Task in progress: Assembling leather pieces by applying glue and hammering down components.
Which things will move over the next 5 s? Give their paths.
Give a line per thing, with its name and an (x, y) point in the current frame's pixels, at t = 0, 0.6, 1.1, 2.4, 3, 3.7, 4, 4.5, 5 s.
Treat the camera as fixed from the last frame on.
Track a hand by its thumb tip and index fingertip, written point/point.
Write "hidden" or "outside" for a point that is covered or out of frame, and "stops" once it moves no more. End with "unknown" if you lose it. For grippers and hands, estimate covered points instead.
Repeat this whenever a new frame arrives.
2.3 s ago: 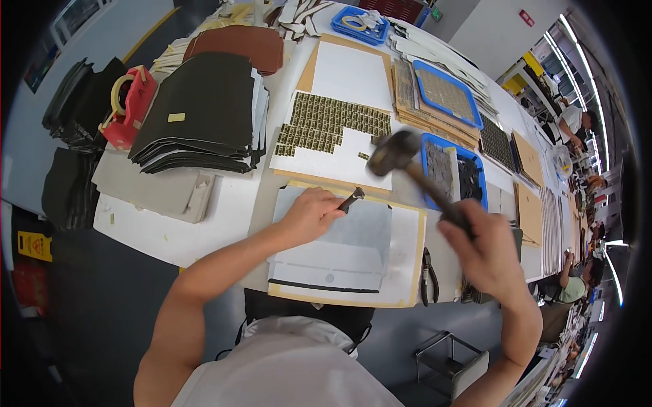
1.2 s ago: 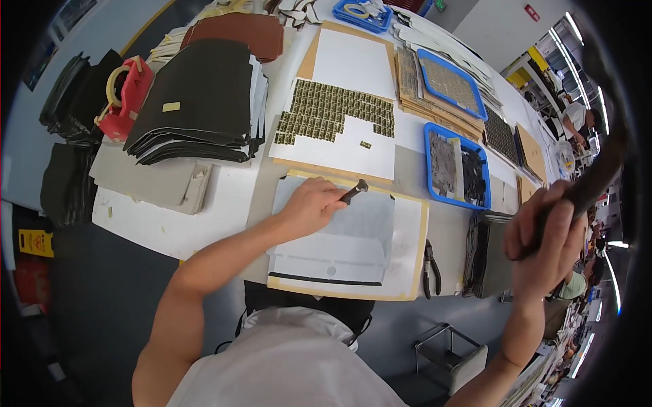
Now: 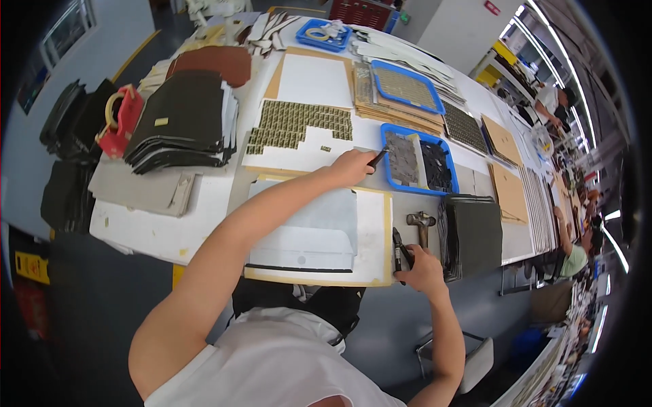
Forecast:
black-handled pliers: (400, 251) (355, 212) (333, 202) (330, 203) (332, 202) (404, 240) (406, 247) stops
dark leather panel with pale blue backing: (304, 228) (302, 229) (303, 230) hidden (302, 228) (300, 240) (318, 226) (321, 187) (338, 241)
left hand: (372, 171)/(370, 164) (317, 292)/(324, 251) (317, 294)/(320, 247) unknown
right hand: (396, 276)/(408, 248) (367, 224)/(365, 209) (353, 213)/(349, 201) (349, 209)/(344, 201) (348, 211)/(346, 203) (400, 249)/(410, 238) (360, 257)/(363, 237) (324, 260)/(321, 260) (337, 256)/(323, 258)

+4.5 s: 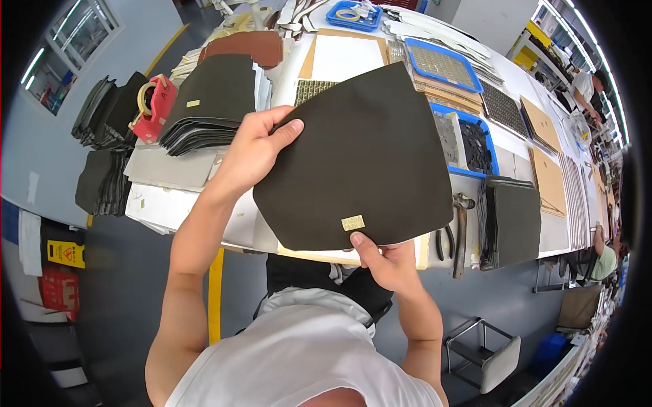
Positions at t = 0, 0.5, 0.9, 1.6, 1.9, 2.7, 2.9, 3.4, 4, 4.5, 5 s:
dark leather panel with pale blue backing: (354, 161) (369, 218) (361, 204) (209, 88) (205, 88) (212, 94) stops
dark leather panel with pale blue backing: (514, 222) (514, 222) (514, 222) (514, 222) (514, 222) (514, 222) (514, 222) (514, 216) (406, 207) (353, 212) (346, 216)
left hand: (305, 125)/(314, 126) (359, 205)/(365, 195) (333, 175)/(340, 170) (182, 121)/(185, 97) (240, 156)/(234, 120) (220, 127)/(222, 109) (200, 117)/(200, 102) (251, 156)/(252, 133) (335, 142)/(348, 148) (334, 173)/(338, 164) (339, 183)/(340, 176)
right hand: (355, 237)/(353, 237) (367, 232)/(353, 233) (368, 249)/(360, 234) (357, 200)/(375, 171) (271, 239)/(271, 209) (502, 276)/(510, 254) (505, 277)/(509, 254) (502, 265)/(504, 255) (365, 249)/(364, 239) (370, 131)/(365, 123) (368, 147)/(368, 143)

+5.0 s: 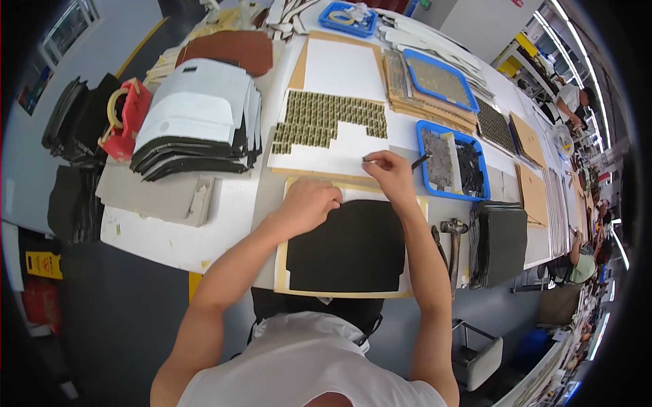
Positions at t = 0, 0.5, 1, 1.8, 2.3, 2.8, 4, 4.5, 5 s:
dark leather panel with pale blue backing: (344, 247) (339, 247) (340, 246) (339, 247) (337, 246) (346, 239) (346, 243) (346, 247) (428, 251)
small gold metal plate: (367, 160) (363, 209) (346, 217) (345, 218) (344, 218) (346, 212) hidden hidden hidden
left hand: (335, 209)/(336, 202) (341, 204)/(340, 199) (335, 219)/(347, 201) (337, 220)/(347, 203) (332, 221)/(343, 206) (337, 221)/(342, 200) (343, 217)/(346, 198) (343, 222)/(345, 202) (414, 239)/(431, 218)
right hand: (367, 171)/(366, 166) (363, 215)/(364, 205) (348, 224)/(351, 216) (349, 221)/(353, 218) (348, 220)/(352, 216) (388, 202)/(394, 187) (381, 209)/(386, 202) (379, 207)/(384, 198) (379, 210)/(381, 187)

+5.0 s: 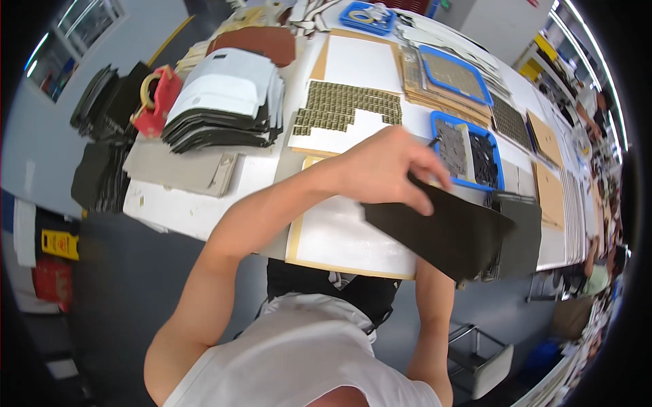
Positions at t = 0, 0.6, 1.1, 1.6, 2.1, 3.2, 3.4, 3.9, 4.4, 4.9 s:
dark leather panel with pale blue backing: (438, 226) (369, 213) stops
left hand: (423, 211)/(440, 190) (335, 177)/(333, 163) (369, 204)/(373, 186) (372, 206)/(378, 186) (374, 206)/(373, 180) (367, 196)/(371, 179) (367, 194)/(370, 181) (367, 192)/(369, 182) stops
right hand: (394, 191)/(397, 170) (414, 229)/(420, 220) (434, 211)/(443, 199) (463, 170)/(462, 165) (466, 170)/(464, 164) (380, 188)/(379, 186) (379, 187)/(378, 186) (378, 187)/(378, 185) (380, 192)/(380, 189) (405, 175)/(406, 170)

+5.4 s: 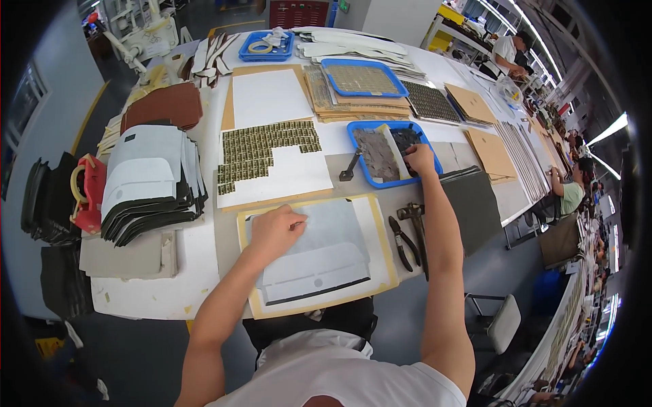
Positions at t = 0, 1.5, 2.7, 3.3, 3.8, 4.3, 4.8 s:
dark steel punch tool: (351, 166) (351, 166) (351, 166) (351, 166) (355, 164) (310, 207) (310, 210)
right hand: (406, 159)/(407, 153) (318, 216)/(320, 215) (315, 227)/(313, 218) (318, 225)/(316, 217) (356, 168)/(360, 160) (311, 213)/(312, 209) (314, 224)/(310, 205)

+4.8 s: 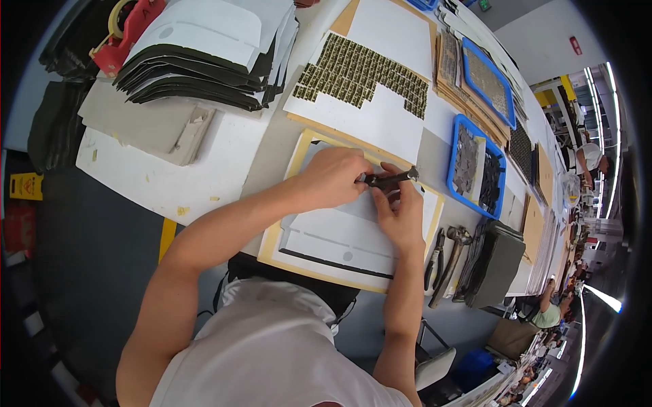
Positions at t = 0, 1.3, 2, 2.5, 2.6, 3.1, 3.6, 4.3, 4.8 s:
metal hammer with dark handle: (451, 261) (461, 208) (504, 169) (527, 163) (610, 213) (471, 224) (461, 249) stops
dark steel punch tool: (391, 179) (389, 174) (388, 175) (388, 176) (387, 176) (379, 172) (444, 152) (447, 159) (447, 159)
black-handled pliers: (436, 257) (436, 257) (436, 257) (436, 257) (436, 257) (436, 257) (432, 247) (393, 189) (395, 189)
left hand: (360, 185)/(364, 177) (375, 186)/(374, 182) (372, 186)/(376, 181) (370, 190)/(373, 185) (368, 187)/(370, 183) (370, 186)/(374, 178) (433, 159)/(435, 151) (345, 287)/(372, 239) (349, 286)/(370, 238)
right hand: (376, 190)/(384, 168) (459, 252)/(465, 243) (506, 229)/(511, 222) (517, 224)/(517, 222) (563, 232)/(547, 229) (464, 249)/(466, 256) (418, 272)/(439, 252) (409, 209)/(410, 194) (409, 200)/(410, 195)

